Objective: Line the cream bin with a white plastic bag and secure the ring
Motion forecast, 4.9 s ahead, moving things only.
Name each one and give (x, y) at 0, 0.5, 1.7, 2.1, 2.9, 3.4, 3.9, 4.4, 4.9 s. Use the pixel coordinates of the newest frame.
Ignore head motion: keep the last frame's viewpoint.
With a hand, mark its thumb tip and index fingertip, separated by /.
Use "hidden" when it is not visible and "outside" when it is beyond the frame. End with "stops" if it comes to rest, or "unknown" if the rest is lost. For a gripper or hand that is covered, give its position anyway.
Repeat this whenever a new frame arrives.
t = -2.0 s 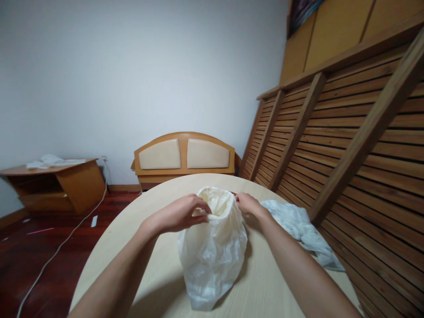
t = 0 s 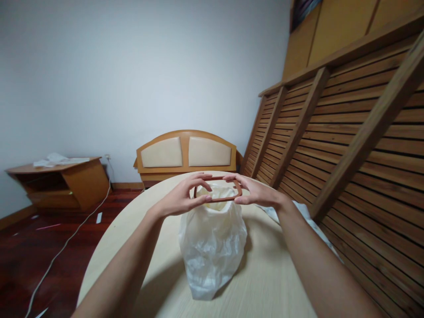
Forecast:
brown plastic ring: (217, 189) (213, 183) (213, 190) (214, 193) (214, 196) (214, 197) (214, 197) stops
left hand: (212, 199)/(212, 194) (208, 191)/(207, 194) (208, 198)/(209, 200) (209, 204)/(211, 206) (211, 212)/(212, 213) (211, 214)/(211, 216) (213, 214)/(212, 216) (216, 218)/(214, 220) (216, 217)/(214, 219)
right hand: (232, 202)/(222, 180) (229, 194)/(225, 173) (234, 189)/(234, 194) (224, 187)/(223, 194) (224, 193)/(221, 194) (225, 194)/(220, 193) (226, 196)/(217, 191) (227, 197)/(224, 191) (209, 200)/(205, 188)

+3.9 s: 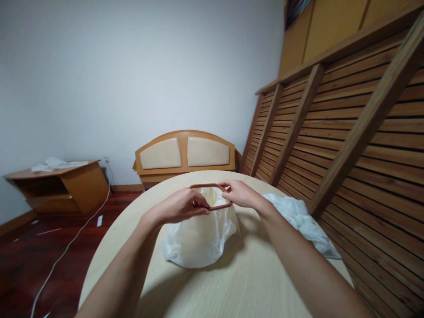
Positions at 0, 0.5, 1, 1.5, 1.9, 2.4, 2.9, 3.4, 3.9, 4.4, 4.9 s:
brown plastic ring: (211, 196) (213, 198) (212, 199) (211, 200) (211, 201) (211, 201) (211, 202) (213, 199) (217, 187) (221, 192) (211, 173)
left hand: (211, 213)/(210, 214) (214, 216)/(212, 218) (213, 216)/(212, 218) (200, 208)/(204, 186) (199, 214)/(205, 188) (199, 220)/(204, 183) (201, 222)/(202, 179) (202, 222)/(205, 180) (200, 204)/(202, 170) (205, 190)/(210, 188) (206, 184)/(209, 181)
right hand: (224, 195)/(215, 190) (225, 195)/(222, 190) (207, 199)/(203, 188) (206, 216)/(199, 188) (206, 217)/(199, 189) (209, 223)/(202, 189) (208, 221)/(202, 190) (208, 218)/(203, 189) (216, 206)/(207, 176) (232, 205)/(213, 188) (222, 181)/(218, 181)

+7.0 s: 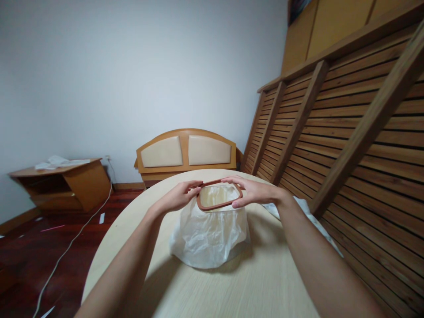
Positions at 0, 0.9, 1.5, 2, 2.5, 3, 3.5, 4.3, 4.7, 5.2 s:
brown plastic ring: (219, 195) (219, 198) (219, 199) (220, 199) (222, 199) (221, 199) (219, 197) (216, 196) (216, 195) (200, 187)
open translucent white plastic bag: (210, 233) (210, 233) (210, 233) (210, 233) (211, 237) (212, 238) (213, 237) (210, 236) (211, 234) (204, 225)
small cream bin: (216, 215) (216, 215) (216, 215) (216, 215) (218, 221) (218, 222) (217, 222) (214, 219) (215, 217) (203, 211)
left hand: (203, 189)/(207, 184) (205, 191)/(208, 187) (205, 192)/(210, 194) (206, 193)/(213, 187) (227, 218)/(224, 188) (227, 213)/(224, 189) (225, 210)/(220, 189) (211, 214)/(215, 209) (209, 212)/(216, 206) (200, 200)/(203, 196)
right hand: (230, 209)/(217, 182) (231, 213)/(218, 181) (232, 216)/(216, 188) (233, 217)/(218, 186) (233, 216)/(220, 186) (229, 205)/(221, 185) (229, 197)/(223, 183) (230, 207)/(225, 205) (229, 207)/(224, 204) (232, 208)/(229, 201)

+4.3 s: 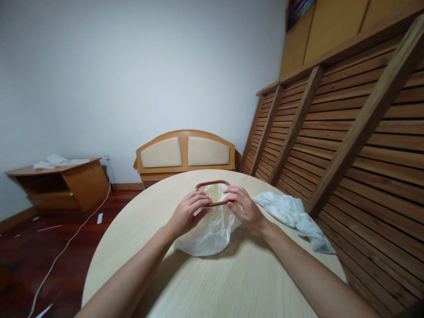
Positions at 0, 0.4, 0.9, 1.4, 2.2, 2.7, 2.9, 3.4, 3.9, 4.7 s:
brown plastic ring: (214, 193) (215, 191) (199, 184) (193, 182) (181, 178) (183, 178) (184, 179) (201, 185) (211, 185) (239, 156)
open translucent white plastic bag: (209, 228) (209, 226) (203, 219) (199, 215) (201, 201) (200, 206) (204, 205) (213, 212) (219, 219) (237, 176)
small cream bin: (213, 212) (213, 211) (202, 206) (198, 204) (193, 201) (194, 203) (195, 203) (205, 206) (212, 206) (238, 173)
left hand: (209, 209)/(214, 204) (208, 208)/(214, 202) (199, 196)/(202, 193) (192, 190)/(194, 187) (179, 184)/(179, 182) (181, 184)/(181, 182) (182, 184)/(182, 182) (201, 199)/(204, 195) (201, 199)/(206, 190) (217, 227)/(220, 226)
right hand: (228, 203)/(223, 201) (227, 202)/(222, 201) (229, 205)/(227, 198) (220, 226)/(219, 222) (237, 194)/(239, 194) (229, 196)/(236, 193) (234, 195)/(237, 190) (234, 195)/(231, 192) (222, 194)/(217, 192) (243, 159)/(242, 159)

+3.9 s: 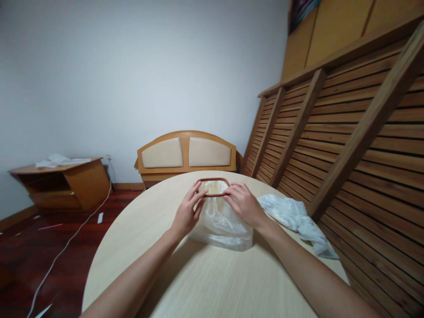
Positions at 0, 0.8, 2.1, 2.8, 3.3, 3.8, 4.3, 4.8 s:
brown plastic ring: (213, 187) (241, 158) (252, 166) stops
open translucent white plastic bag: (221, 222) (239, 178) (247, 183) (255, 182) stops
small cream bin: (214, 208) (240, 175) (249, 180) (254, 179) stops
knotted filled white plastic bag: (294, 218) (294, 218) (294, 218) (294, 218) (294, 218) (294, 218) (283, 210) (272, 215)
left hand: (203, 201)/(208, 192) (218, 229)/(221, 228) (218, 228)/(220, 226) (218, 222)/(219, 212) (218, 226)/(218, 214) (218, 225)/(218, 213) (218, 225)/(218, 215) (226, 230)/(227, 208)
right hand: (224, 196)/(219, 194) (245, 161)/(243, 162) (251, 170)/(250, 166) (219, 224)/(218, 211) (218, 225)/(217, 211) (219, 224)/(218, 211) (258, 201)/(264, 191) unknown

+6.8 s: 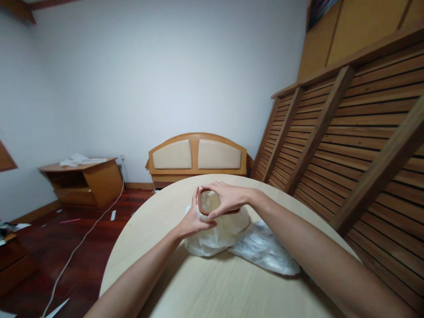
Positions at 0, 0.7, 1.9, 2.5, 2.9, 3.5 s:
brown plastic ring: (218, 201) (225, 191) hidden (274, 217) stops
open translucent white plastic bag: (216, 231) (218, 231) (214, 217) (220, 206) (219, 200) (214, 186)
left hand: (217, 224)/(199, 185) (221, 223)/(201, 185) (197, 247)/(197, 252) (218, 195)/(219, 197) (193, 195)/(200, 192) (185, 184)/(184, 186)
right hand: (210, 221)/(199, 188) (215, 205)/(207, 175) unknown

